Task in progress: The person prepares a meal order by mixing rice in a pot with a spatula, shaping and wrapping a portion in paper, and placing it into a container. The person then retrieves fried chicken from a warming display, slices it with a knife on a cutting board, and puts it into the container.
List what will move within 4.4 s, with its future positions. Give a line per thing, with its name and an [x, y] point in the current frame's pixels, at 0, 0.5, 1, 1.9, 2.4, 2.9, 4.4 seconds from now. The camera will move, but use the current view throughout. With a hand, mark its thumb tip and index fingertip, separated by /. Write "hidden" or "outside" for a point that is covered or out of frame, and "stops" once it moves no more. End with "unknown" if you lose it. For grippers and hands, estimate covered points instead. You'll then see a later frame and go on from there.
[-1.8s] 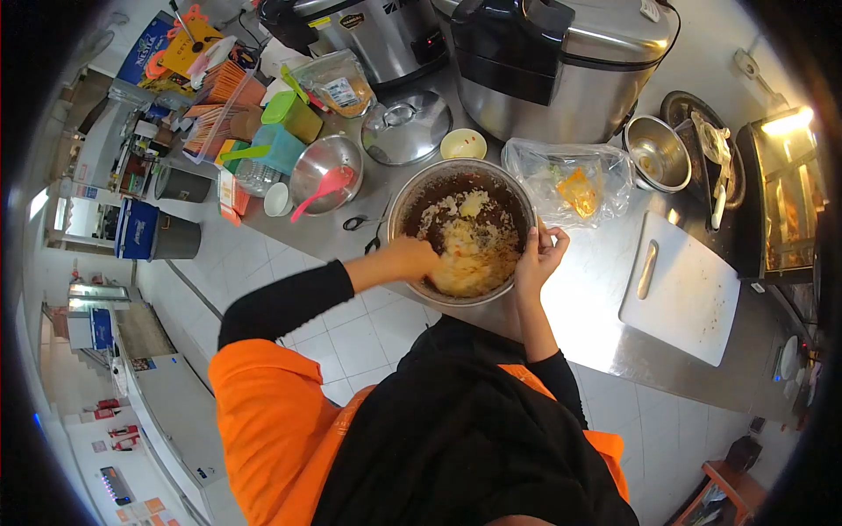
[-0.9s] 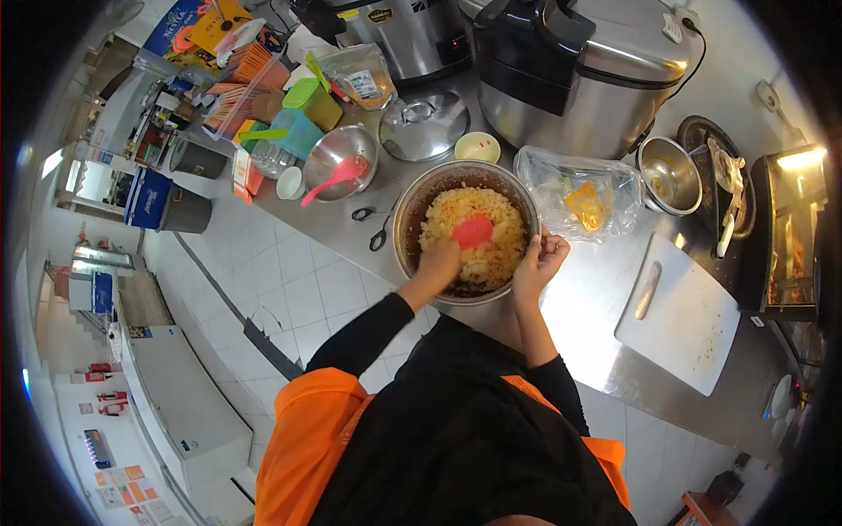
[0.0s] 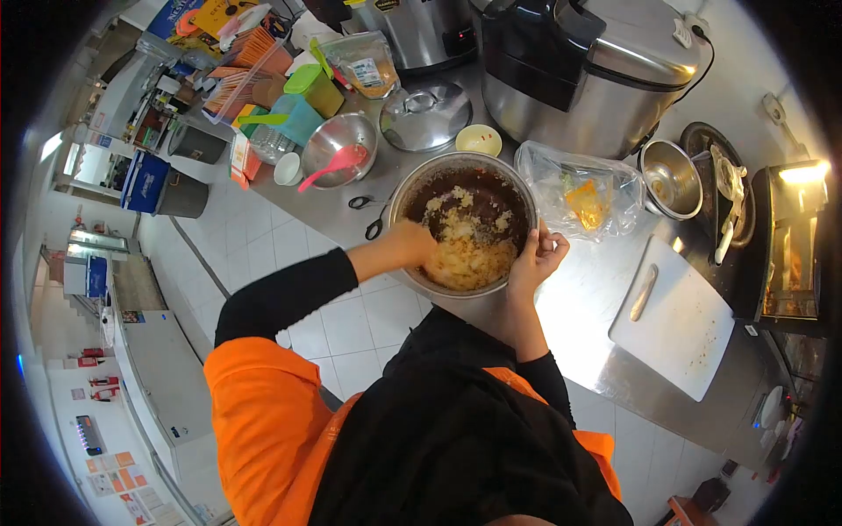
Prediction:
red rice spatula: [462, 194] [446, 189] [443, 225] [210, 316] hidden hidden hidden
left hand: [420, 254]/[418, 251] [438, 216]/[433, 223] [452, 241]/[443, 243] [191, 319]/[183, 313] [213, 342]/[216, 344] [202, 366]/[205, 368] [99, 322]/[97, 323]
right hand: [535, 231]/[547, 236] [532, 232]/[544, 235] [533, 233]/[547, 235] [203, 298]/[188, 277] [171, 264]/[165, 256] [170, 302]/[171, 299] [103, 299]/[104, 299]

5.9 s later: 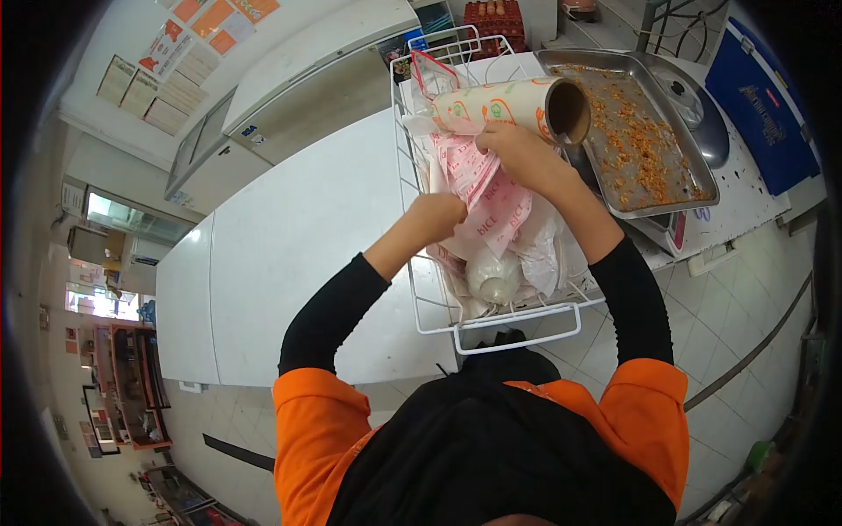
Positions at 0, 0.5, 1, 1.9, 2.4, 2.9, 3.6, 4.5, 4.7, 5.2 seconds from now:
printed cardboard roll: [510, 110] [586, 105] [592, 101] [585, 99] [569, 93] [567, 94] [567, 97] [550, 89] [547, 89] [535, 89]
stack of pink-printed wrappers: [482, 188] [493, 185] [501, 178] [504, 175] [505, 174] stops
left hand: [446, 240]/[454, 226] [445, 235]/[440, 221] [466, 242]/[452, 223] [480, 230]/[475, 222] [483, 224]/[474, 217] [494, 232]/[479, 219] [490, 235]/[482, 222] [489, 230]/[477, 216] [491, 236]/[480, 222] [448, 175]/[434, 173]
right hand: [500, 150]/[488, 150] [506, 138]/[495, 138] [512, 125]/[501, 124] [507, 124]/[500, 121] [506, 120]/[499, 119] [514, 120]/[500, 116] [518, 122]/[504, 119] [514, 121]/[505, 118] [513, 123]/[503, 119] [516, 130]/[499, 127]

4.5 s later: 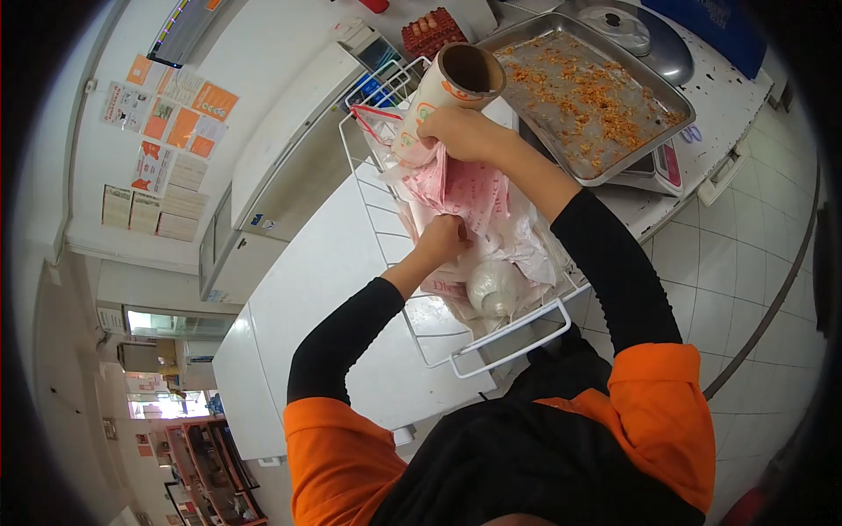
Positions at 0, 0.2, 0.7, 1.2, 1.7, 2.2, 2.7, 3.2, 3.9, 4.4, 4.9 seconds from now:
white wrapping paper sheet: hidden hidden [435, 236] [318, 238] [272, 483] outside outside outside outside outside outside
printed cardboard roll: [447, 100] [448, 100] [445, 103] [445, 138] hidden hidden hidden hidden hidden hidden hidden
stack of pink-printed wrappers: [459, 187] [459, 187] [459, 187] [447, 220] hidden hidden hidden hidden hidden hidden hidden
left hand: [476, 247]/[462, 238] [479, 252]/[466, 243] [414, 213]/[403, 216] [254, 230]/[263, 226] [248, 520]/[249, 513] outside outside outside outside outside outside
right hand: [445, 141]/[437, 142] [446, 142]/[436, 143] [452, 147]/[437, 152] [462, 219]/[416, 203] [228, 431]/[208, 389] outside outside outside outside outside outside

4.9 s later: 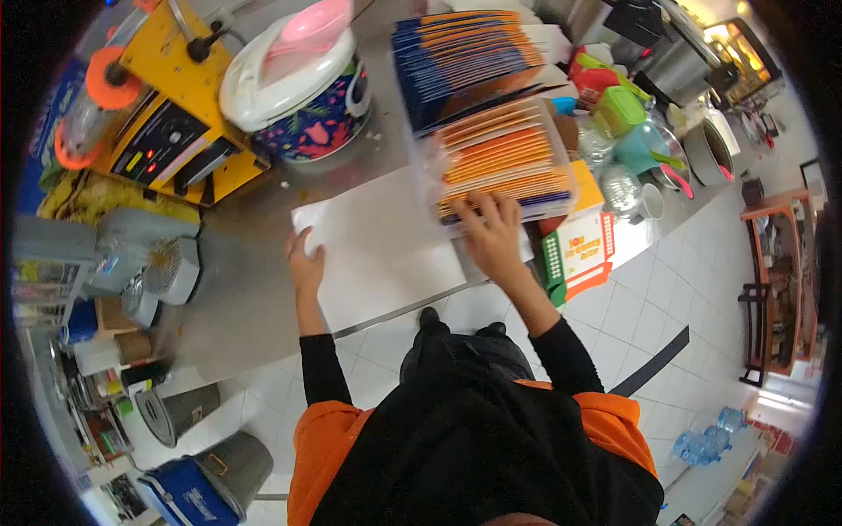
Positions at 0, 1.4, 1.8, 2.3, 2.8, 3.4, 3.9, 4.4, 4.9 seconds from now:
red rice spatula: hidden [719, 162] [719, 162] [719, 162] [708, 145] [706, 131] [706, 155] [699, 140] [706, 140]
small yellow bowl: hidden [706, 116] [688, 111] [741, 127] [729, 125] [726, 123] stops
clear plastic bin of orange and blue packets: [484, 121] [528, 102] stops
left hand: [319, 249]/[306, 229] [730, 143]/[724, 134] [690, 119]/[683, 98] [733, 152]/[725, 143] [715, 155]/[713, 158] [711, 138]/[708, 138] [709, 152]/[706, 159] [704, 148]/[701, 151] [710, 144]/[708, 147]
right hand: [469, 227]/[459, 202] [753, 181]/[754, 180] [741, 144]/[741, 141] [738, 137]/[738, 118] [731, 133]/[728, 117] [726, 129]/[724, 117] [725, 129]/[723, 116] [723, 122]/[719, 112] [723, 125]/[720, 110]

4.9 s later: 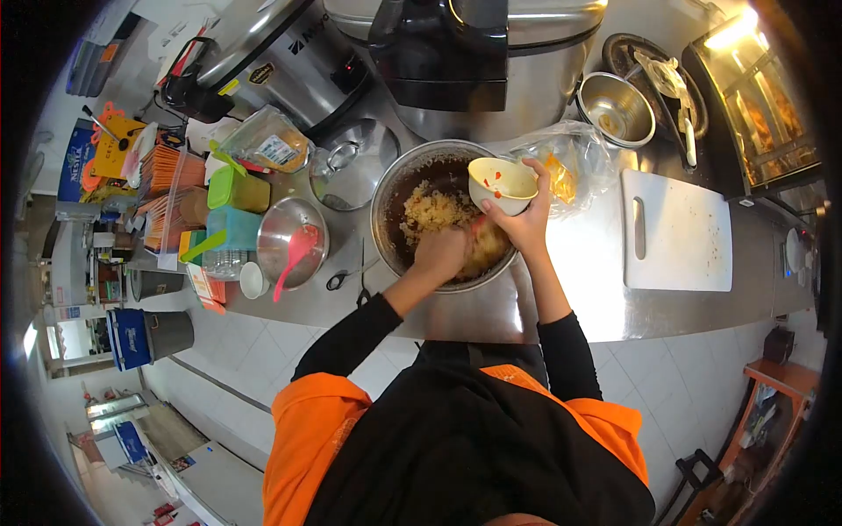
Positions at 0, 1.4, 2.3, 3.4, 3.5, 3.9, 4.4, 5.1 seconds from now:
red rice spatula: [475, 229] [462, 203] [476, 254] [405, 196] [437, 206] [405, 231] [447, 241] [435, 228]
small yellow bowl: [503, 184] [480, 190] [475, 182] [441, 202] [436, 208] [446, 199] [454, 206] [295, 318]
left hand: [463, 240]/[455, 245] [418, 239]/[424, 241] [454, 268]/[452, 267] [379, 258]/[377, 230] [403, 264]/[402, 238] [382, 280]/[383, 261] [421, 292]/[424, 288] [276, 328]/[289, 304]
right hand: [485, 202]/[526, 161] [472, 222]/[506, 150] [473, 209]/[503, 152] [433, 229]/[471, 168] [432, 234]/[466, 174] [447, 226]/[481, 177] [451, 233]/[476, 181] [290, 361]/[292, 294]

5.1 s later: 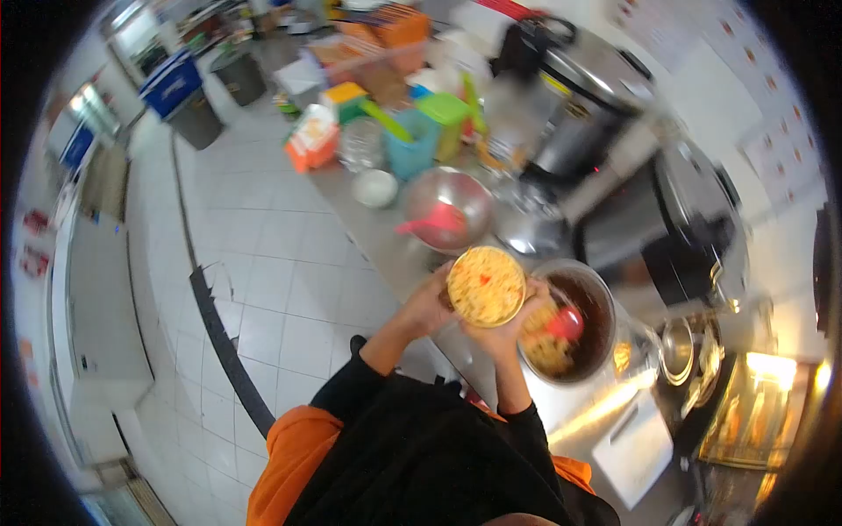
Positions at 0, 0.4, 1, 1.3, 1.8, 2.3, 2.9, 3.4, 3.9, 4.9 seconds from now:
small yellow bowl: [485, 285] [241, 202] [266, 85] [303, 60] [309, 55] [258, 86] [268, 60] [398, 205] [443, 190] [560, 216]
steel pot lid: [529, 218] [529, 218] [529, 218] [529, 218] [529, 218] [533, 213] [575, 271] [587, 392] [538, 444] [579, 386]
steel mixing bowl: [447, 210] [447, 210] [447, 210] [447, 210] [447, 210] [447, 210] [447, 210] [447, 210] [505, 212] [566, 294]
pink rice spatula: [438, 220] [438, 220] [438, 220] [438, 220] [438, 220] [438, 220] [438, 220] [438, 220] [494, 219] [550, 305]
left hand: [454, 271]/[472, 266] [228, 203]/[251, 191] [256, 83]/[272, 79] [304, 55]/[305, 51] [314, 56]/[311, 47] [249, 79]/[259, 78] [255, 61]/[277, 51] [412, 183]/[421, 199] [462, 175]/[473, 194] [569, 185]/[572, 220]
right hand: [454, 311]/[528, 277] [233, 230]/[257, 177] [258, 117]/[275, 96] [288, 111]/[303, 102] [326, 160]/[333, 161] [545, 185]/[557, 192] [608, 254]/[621, 254] [619, 389]/[620, 394] [566, 460]/[566, 463] [612, 389]/[610, 393]

